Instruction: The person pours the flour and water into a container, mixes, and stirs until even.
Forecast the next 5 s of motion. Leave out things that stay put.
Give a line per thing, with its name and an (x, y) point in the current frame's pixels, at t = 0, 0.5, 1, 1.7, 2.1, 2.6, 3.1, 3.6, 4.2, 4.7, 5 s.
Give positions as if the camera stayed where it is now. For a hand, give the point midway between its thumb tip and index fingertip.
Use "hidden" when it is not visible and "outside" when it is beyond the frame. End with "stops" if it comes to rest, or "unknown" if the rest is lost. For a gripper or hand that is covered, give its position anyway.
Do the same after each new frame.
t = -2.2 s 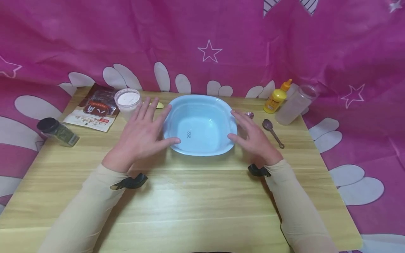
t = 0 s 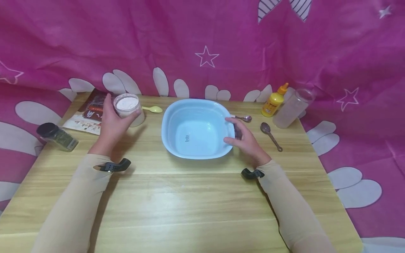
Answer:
clear jar of white flour: (129, 109) (130, 109) (130, 110) (134, 108) (138, 106) (142, 102) (161, 100) (181, 105) (190, 112) (192, 115) (193, 115)
left hand: (117, 101) (123, 103) (124, 106) (129, 104) (133, 103) (137, 99) (156, 100) (175, 107) (184, 114) stops

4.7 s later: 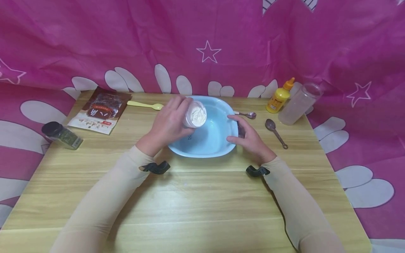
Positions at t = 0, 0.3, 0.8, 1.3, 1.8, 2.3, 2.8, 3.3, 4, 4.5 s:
clear jar of white flour: (192, 114) (193, 114) (193, 114) (192, 114) (193, 114) (194, 115) (192, 113) (184, 107) (164, 100) (142, 101)
left hand: (188, 114) (188, 114) (188, 114) (188, 113) (188, 114) (188, 114) (186, 112) (180, 108) (162, 98) (137, 95)

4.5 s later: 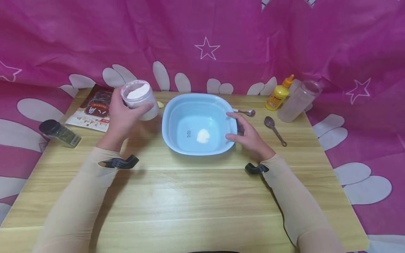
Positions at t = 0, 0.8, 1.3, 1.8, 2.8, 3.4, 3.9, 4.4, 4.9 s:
clear jar of white flour: (140, 99) (128, 108) (128, 111) stops
left hand: (135, 93) (122, 102) (123, 105) (123, 108) (115, 101) (111, 94) (115, 94) (136, 101) (155, 114)

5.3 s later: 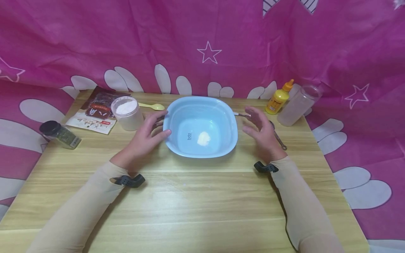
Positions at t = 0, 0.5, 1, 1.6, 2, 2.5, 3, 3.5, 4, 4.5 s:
right hand: (242, 117) (259, 110) (279, 108) (303, 104) (303, 102) (298, 102) stops

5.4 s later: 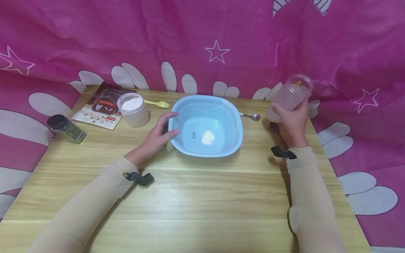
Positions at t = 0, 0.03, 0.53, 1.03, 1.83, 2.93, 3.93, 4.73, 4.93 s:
tall translucent plastic water cup: (290, 97) (289, 98) (272, 101) (261, 106) (252, 110) (249, 112) stops
right hand: (280, 96) (279, 96) (263, 101) (253, 106) (246, 113) stops

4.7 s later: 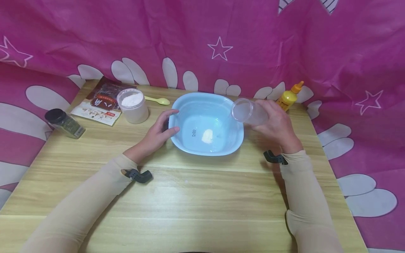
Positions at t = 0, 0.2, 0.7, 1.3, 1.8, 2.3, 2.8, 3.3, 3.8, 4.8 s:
tall translucent plastic water cup: (251, 112) (251, 112) (250, 113) (250, 114) (249, 115) (249, 115) (249, 115) (249, 115) (249, 115) (284, 102)
right hand: (249, 115) (248, 115) (248, 115) (248, 115) (248, 116) (249, 117) (249, 117) (249, 117) (248, 117) (276, 104)

